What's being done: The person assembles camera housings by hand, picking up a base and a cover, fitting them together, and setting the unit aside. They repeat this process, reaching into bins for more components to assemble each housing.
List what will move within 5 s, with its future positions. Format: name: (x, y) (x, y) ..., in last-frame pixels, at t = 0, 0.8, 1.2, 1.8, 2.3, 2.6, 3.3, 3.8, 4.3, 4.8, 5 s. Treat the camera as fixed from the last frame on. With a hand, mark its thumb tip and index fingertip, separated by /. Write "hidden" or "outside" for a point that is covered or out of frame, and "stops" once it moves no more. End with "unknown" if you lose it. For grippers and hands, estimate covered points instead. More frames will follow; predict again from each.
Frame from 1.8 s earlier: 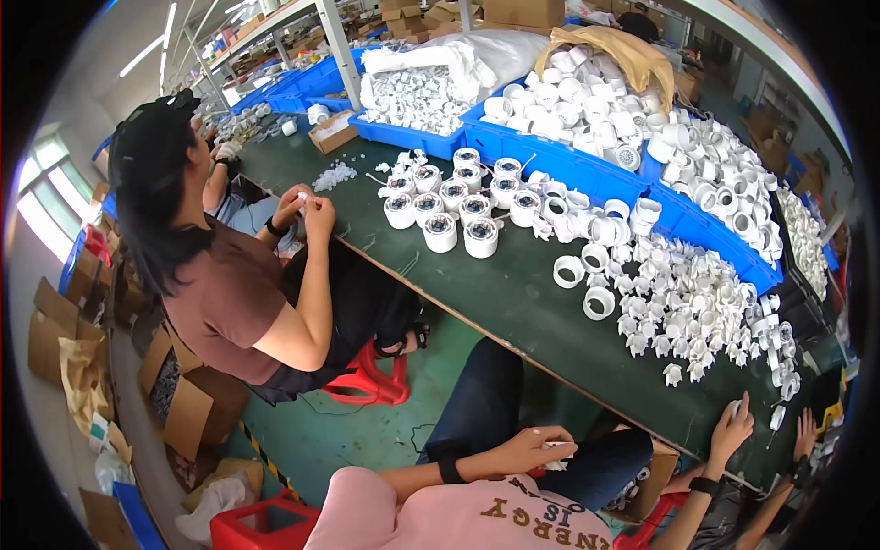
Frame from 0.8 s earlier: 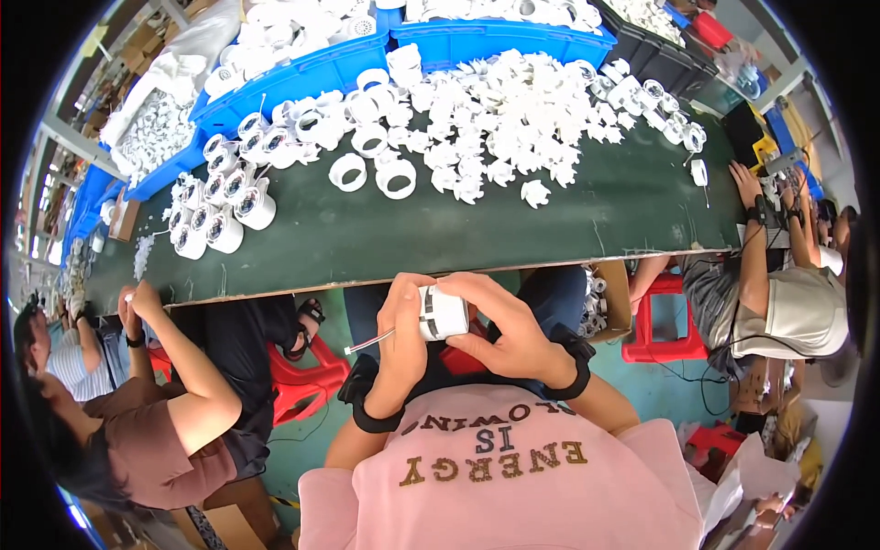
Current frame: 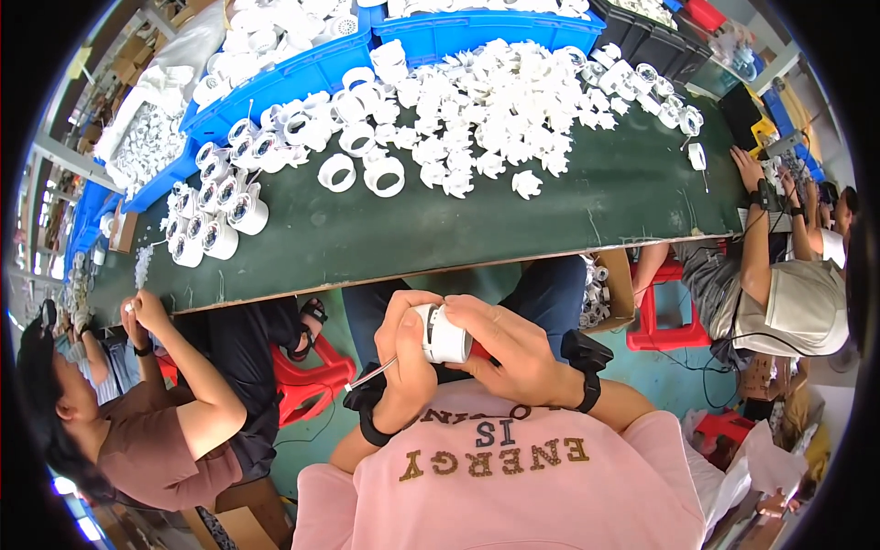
white camera module with wire: (425, 334) (409, 290) (495, 225) (501, 231) (477, 247) (466, 274) (442, 288) (276, 272) (235, 263) (242, 249) (242, 249)
white plastic ring: (451, 334) (423, 288) (492, 209) (493, 214) hidden hidden hidden hidden hidden hidden hidden
white housing cover: hidden hidden hidden (269, 40) (448, 250) (433, 276) (426, 282) (271, 271) (248, 263) (254, 252) (254, 252)
white camera module with wire: hidden hidden hidden hidden hidden hidden hidden hidden hidden (635, 121) (618, 102)
left hand: (407, 311)/(432, 303) (392, 256)/(418, 262) (380, 137)/(351, 103) (283, 26)/(273, 34) (424, 224)/(404, 235) (401, 270)/(425, 240) (457, 303)/(412, 253) (275, 260)/(281, 262) (229, 258)/(225, 270) (347, 251)/(345, 247) (387, 229)/(387, 225)
right hand: (453, 360)/(454, 310) (430, 311)/(428, 251) (476, 236)/(493, 203) (492, 242)/(505, 192) (464, 283)/(474, 212) (463, 312)/(471, 234) (451, 320)/(462, 256) (668, 141)/(685, 129) (622, 109)/(623, 92) (628, 123)/(630, 108) (607, 104)/(614, 87)

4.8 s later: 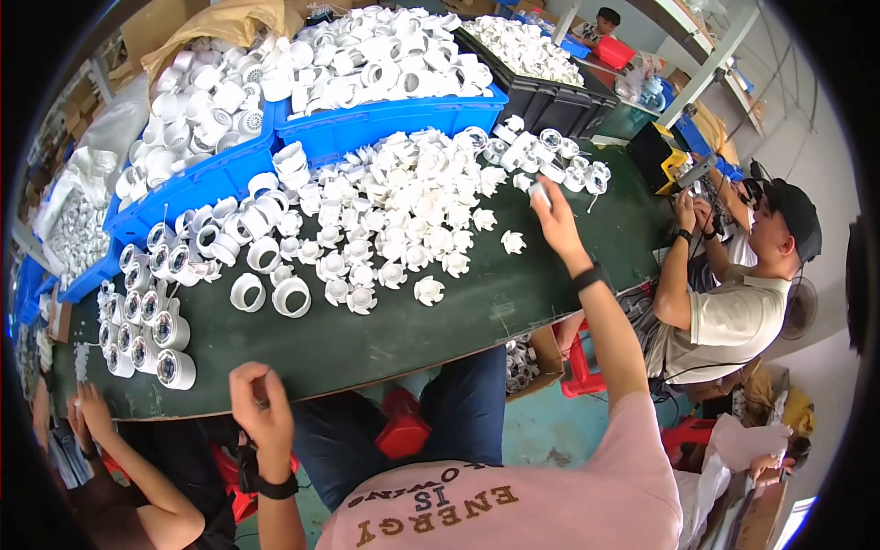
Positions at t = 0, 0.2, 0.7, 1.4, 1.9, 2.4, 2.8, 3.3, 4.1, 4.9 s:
white camera module with wire: (540, 194) (523, 176) (560, 225) (510, 288) (526, 288) (508, 279) (502, 284) (494, 290) (283, 394) (303, 427)
white pronged plastic insert: hidden hidden (537, 243) (490, 304) (497, 293) (498, 291) (497, 292) (426, 323) (284, 381) (315, 422)
white plastic ring: (291, 297) (291, 297) (291, 297) (291, 297) (291, 297) (291, 297) (291, 297) (291, 297) (292, 297) (319, 427)
left hand: (267, 373)/(265, 371) (302, 347)/(301, 344) (305, 352)/(302, 349) (476, 348)/(480, 323) (489, 343)/(488, 319) (490, 337)/(487, 328) (492, 340)/(489, 322) (491, 345)/(488, 321) (248, 372)/(282, 362) (285, 408)/(309, 394)
right hand: (532, 198)/(535, 181) (512, 180)/(519, 160) (542, 232)/(550, 208) (493, 294)/(510, 266) (512, 283)/(514, 270) (507, 269)/(502, 256) (501, 274)/(497, 260) (493, 282)/(492, 268) (313, 312)/(306, 296) (332, 447)/(321, 392)

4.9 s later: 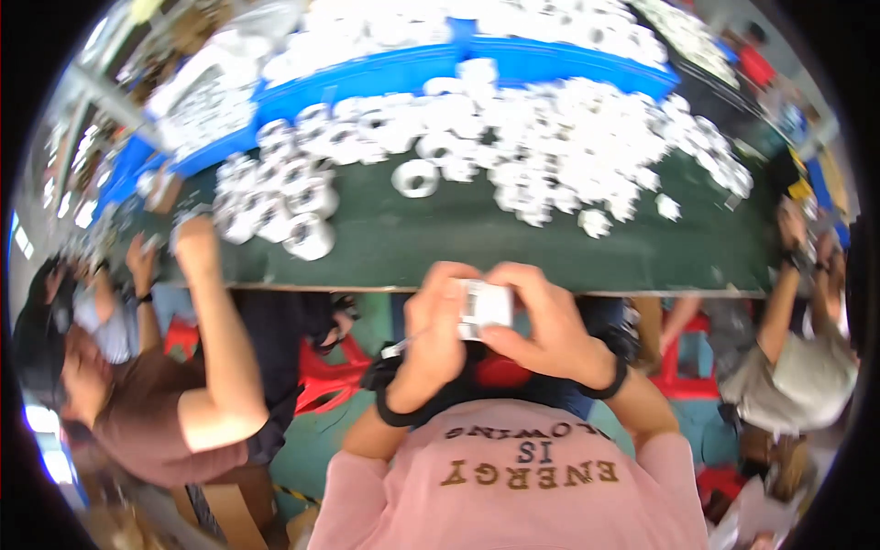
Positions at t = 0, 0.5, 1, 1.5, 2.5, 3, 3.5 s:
white camera module with wire: (465, 309) (508, 345) (459, 303) (489, 364) (564, 291) (571, 287) (547, 331)
white plastic ring: (495, 308) (511, 348) (484, 302) (539, 358) (562, 268) (565, 262) hidden
white housing cover: hidden hidden hidden hidden (351, 45) (461, 74) (518, 317)
left hand: (458, 283)/(479, 280) (498, 335)/(509, 311) (455, 280)/(474, 269) (502, 366)/(507, 311) (371, 46)/(333, 42) (472, 87)/(449, 61) (512, 272)/(528, 272)
right hand: (485, 339)/(498, 278) (509, 366)/(500, 300) (473, 321)/(458, 250) (544, 372)/(518, 300) (545, 294)/(575, 248) (554, 295)/(581, 247) (555, 354)/(568, 293)

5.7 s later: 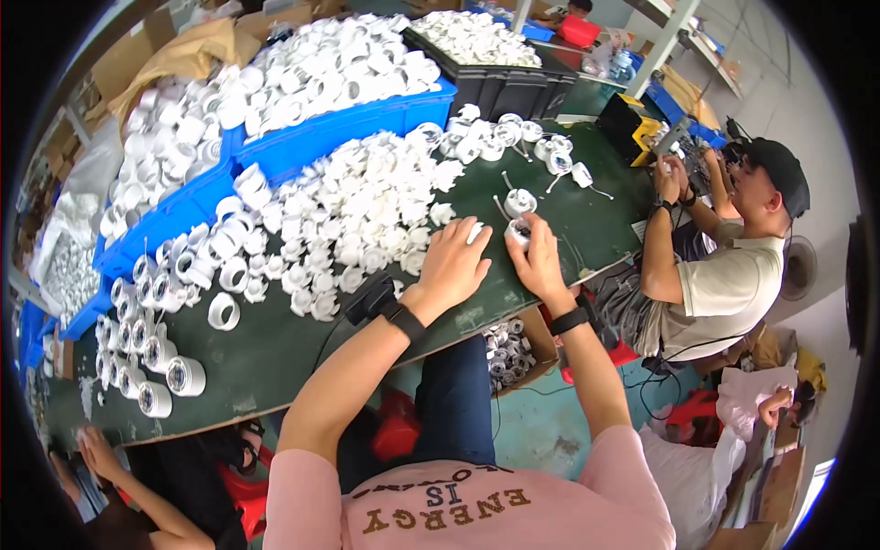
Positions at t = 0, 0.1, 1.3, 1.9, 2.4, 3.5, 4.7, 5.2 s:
white camera module with wire: (520, 232) (531, 239) (472, 225) (465, 226) (361, 331) (316, 323) (307, 423) (330, 326)
white pronged plastic insert: hidden hidden (462, 239) (458, 231) (362, 323) (328, 315) hidden hidden
white plastic ring: hidden hidden hidden hidden hidden (346, 266) (331, 418) (330, 311)
left hand: (488, 267)/(491, 237) (495, 256)/(495, 234) (376, 340)/(377, 336) (381, 343)/(382, 341) (335, 302)/(368, 298) (292, 296)/(324, 299) (299, 411)/(314, 379) (342, 338)/(321, 309)
right hand: (517, 243)/(530, 220) (520, 241)/(534, 214) (475, 228)/(469, 205) (464, 238)/(458, 214) (372, 313)/(352, 289) (352, 265)/(350, 257) (330, 441)/(299, 375) (348, 352)/(356, 297)

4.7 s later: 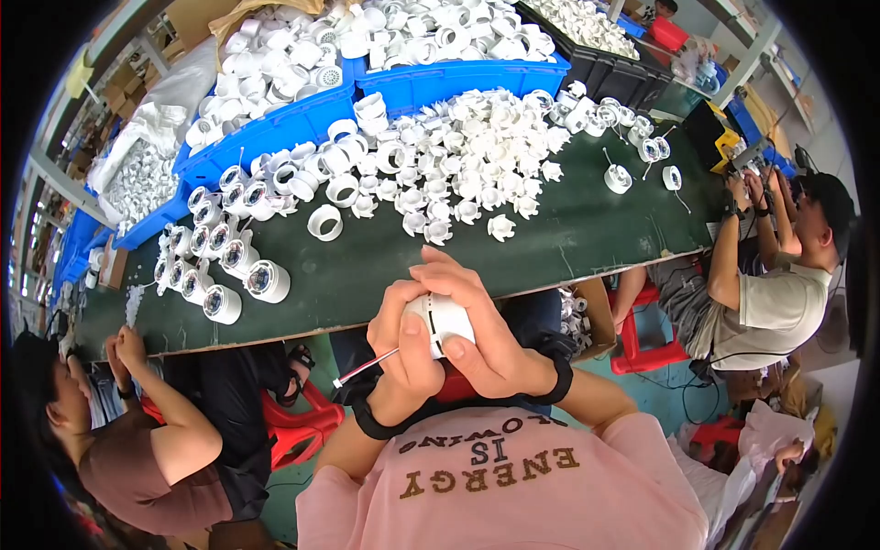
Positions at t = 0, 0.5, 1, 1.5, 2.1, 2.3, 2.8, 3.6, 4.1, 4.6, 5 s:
white camera module with wire: (422, 327) (436, 249) (500, 263) (503, 256) (486, 298) (470, 303) (461, 329) (306, 289) (291, 270) stops
white plastic ring: (450, 324) (439, 235) (489, 249) (491, 241) hidden hidden hidden hidden hidden hidden hidden
white housing cover: hidden hidden hidden (267, 87) (451, 319) (438, 304) (437, 334) (299, 289) (300, 272) (300, 280) (300, 280)
white camera module with wire: (617, 179) (617, 179) (617, 179) (617, 179) (617, 179) (617, 179) (617, 179) (619, 178) (557, 179) (576, 208) (574, 213)
left hand: (417, 314)/(431, 288) (449, 261)/(425, 234) (298, 92)/(271, 96) (281, 90)/(273, 90) (418, 307)/(429, 278) (426, 292)/(430, 263) (454, 361)/(435, 302) (296, 274)/(301, 271) (299, 256)/(280, 242) (380, 267)/(374, 254) (381, 275)/(375, 262)
right hand: (447, 346)/(429, 274) (451, 277)/(467, 225) (480, 270)/(505, 230) (481, 265)/(505, 226) (488, 333)/(462, 268) (469, 345)/(461, 264) (462, 373)/(454, 293) (612, 188)/(610, 156) (553, 182)/(565, 178) (579, 214)/(581, 190) (576, 219)/(580, 195)

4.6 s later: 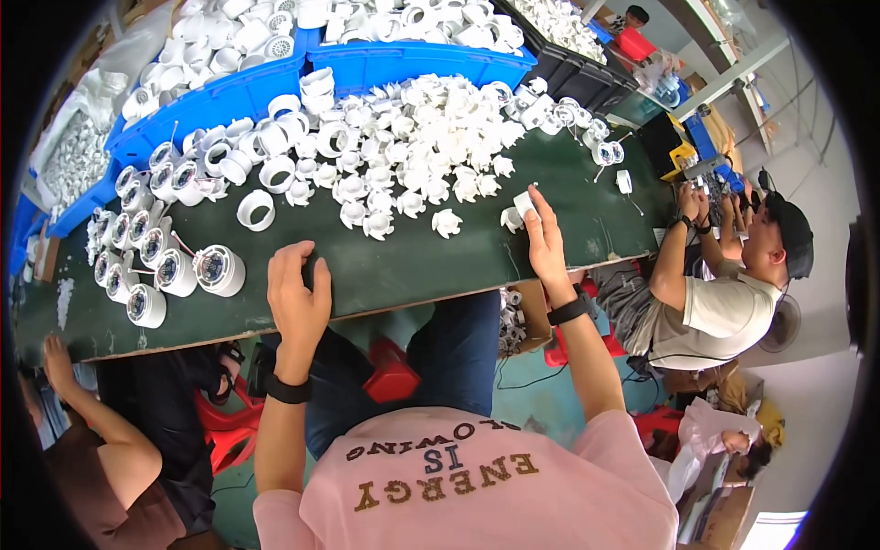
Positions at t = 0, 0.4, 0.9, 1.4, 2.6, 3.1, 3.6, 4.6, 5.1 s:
white camera module with wire: (527, 206) (523, 211) (493, 217) (359, 283) (342, 292) (348, 255) (328, 316) (351, 278) (460, 254)
white pronged plastic insert: (512, 219) (513, 221) (488, 222) (375, 290) (360, 295) (365, 253) (345, 308) hidden hidden
white plastic ring: hidden hidden hidden hidden (479, 35) (382, 241) (367, 303) (367, 278) (456, 246)
white camera module with wire: hidden hidden hidden (517, 130) (533, 167) stops
left hand: (315, 262)/(309, 247) (316, 271)/(309, 256) (414, 287)/(403, 257) (376, 285)/(371, 263) (330, 269)/(352, 274) (325, 235)/(355, 230) (314, 298)/(332, 271) (343, 258)/(355, 247) (309, 92)/(300, 58)
right hand: (529, 213)/(533, 188) (526, 217)/(531, 193) (483, 239)/(503, 184) (513, 131)/(517, 107) (474, 47)/(481, 39) (385, 264)/(377, 215) (365, 322)/(355, 261) (372, 307)/(384, 230) (432, 261)/(449, 236)

